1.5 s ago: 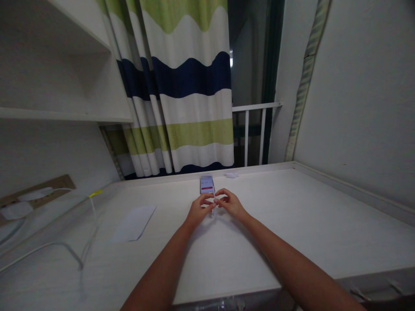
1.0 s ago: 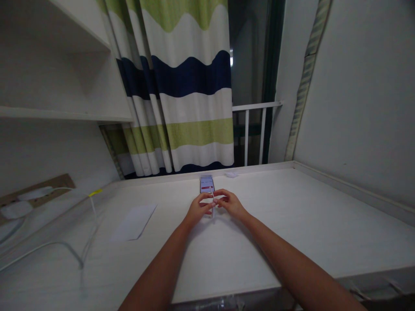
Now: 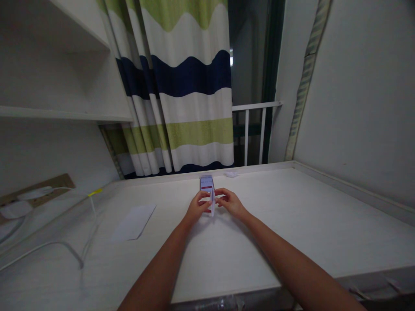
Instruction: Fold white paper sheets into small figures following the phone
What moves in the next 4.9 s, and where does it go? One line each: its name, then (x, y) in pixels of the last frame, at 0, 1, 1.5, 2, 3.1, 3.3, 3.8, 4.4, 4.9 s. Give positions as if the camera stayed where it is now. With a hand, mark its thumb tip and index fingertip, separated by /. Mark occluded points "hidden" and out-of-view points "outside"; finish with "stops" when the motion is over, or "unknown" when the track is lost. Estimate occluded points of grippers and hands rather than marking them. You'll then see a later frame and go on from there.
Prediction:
folded white paper: (213, 204) (221, 203) (219, 205) (211, 201) (216, 210) (217, 210) (213, 203) (212, 196) (211, 197)
left hand: (213, 201)/(209, 196) (222, 210)/(218, 199) (217, 209)/(218, 197) (207, 201)/(211, 195) (217, 204)/(215, 206) (218, 204)/(216, 208) (212, 198)/(212, 204) (214, 200)/(213, 201) (214, 202)/(213, 197)

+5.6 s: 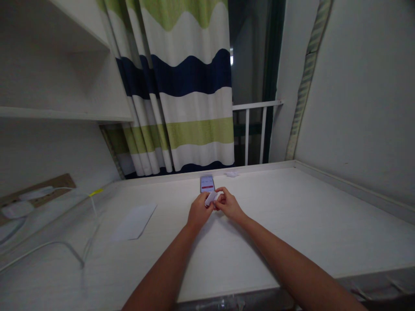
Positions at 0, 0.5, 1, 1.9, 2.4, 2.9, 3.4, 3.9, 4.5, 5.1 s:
folded white paper: (212, 199) (213, 199) (212, 202) (212, 209) (214, 212) (216, 210) (218, 210) (213, 199) stops
left hand: (213, 203)/(213, 199) (209, 203)/(211, 198) (210, 198)/(208, 197) (213, 200)/(208, 198) (212, 201)/(211, 200) (217, 204)/(214, 204) (217, 205)/(216, 205) (212, 199)/(210, 194) (210, 197)/(209, 190) (212, 200)/(212, 195)
right hand: (213, 202)/(215, 194) (217, 201)/(219, 194) (217, 198)/(218, 197) (214, 201)/(215, 202) (213, 202)/(213, 200) (215, 200)/(216, 201) (216, 197)/(218, 200) (217, 200)/(218, 195) (218, 198)/(218, 192) (216, 200)/(216, 196)

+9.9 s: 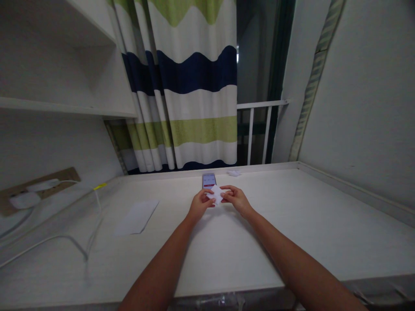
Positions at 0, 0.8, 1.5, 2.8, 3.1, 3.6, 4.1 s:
right hand: (221, 195)/(220, 189) (218, 196)/(217, 192) (219, 195)/(219, 194) stops

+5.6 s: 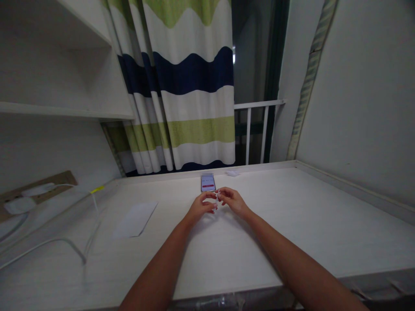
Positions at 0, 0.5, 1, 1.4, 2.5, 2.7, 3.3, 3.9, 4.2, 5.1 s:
left hand: (218, 206)/(216, 197) (218, 205)/(215, 198) (211, 200)/(211, 194) (210, 199)/(210, 194) (218, 207)/(217, 205) (218, 208)/(216, 207) (219, 207)/(219, 210) (221, 209)/(221, 215) (221, 211)/(221, 217) (218, 202)/(215, 204)
right hand: (217, 196)/(216, 194) (215, 201)/(214, 193) (216, 197)/(214, 193) (217, 196)/(213, 194) (215, 199)/(214, 196) (215, 201)/(213, 200) stops

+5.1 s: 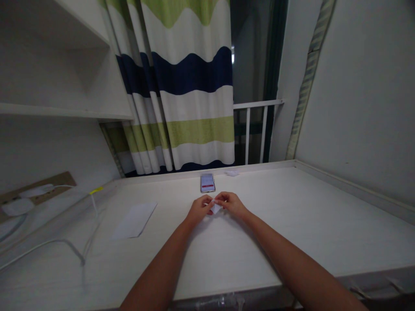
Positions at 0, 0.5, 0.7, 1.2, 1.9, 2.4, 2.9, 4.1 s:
folded white paper: (216, 207) (215, 206) (215, 205) (213, 198) (212, 192) (214, 197) (215, 199) (213, 195)
left hand: (217, 202)/(214, 204) (215, 201)/(213, 202) (215, 200)/(213, 201) (207, 192)/(207, 193) (202, 190)/(202, 189) (207, 192)/(208, 193) (209, 193)/(210, 193) (204, 190)/(204, 190)
right hand: (215, 202)/(215, 202) (216, 201)/(216, 201) (216, 200)/(217, 201) (219, 193)/(221, 194) (221, 190)/(223, 191) (214, 205)/(214, 190) (215, 206)/(212, 198) (215, 201)/(224, 200)

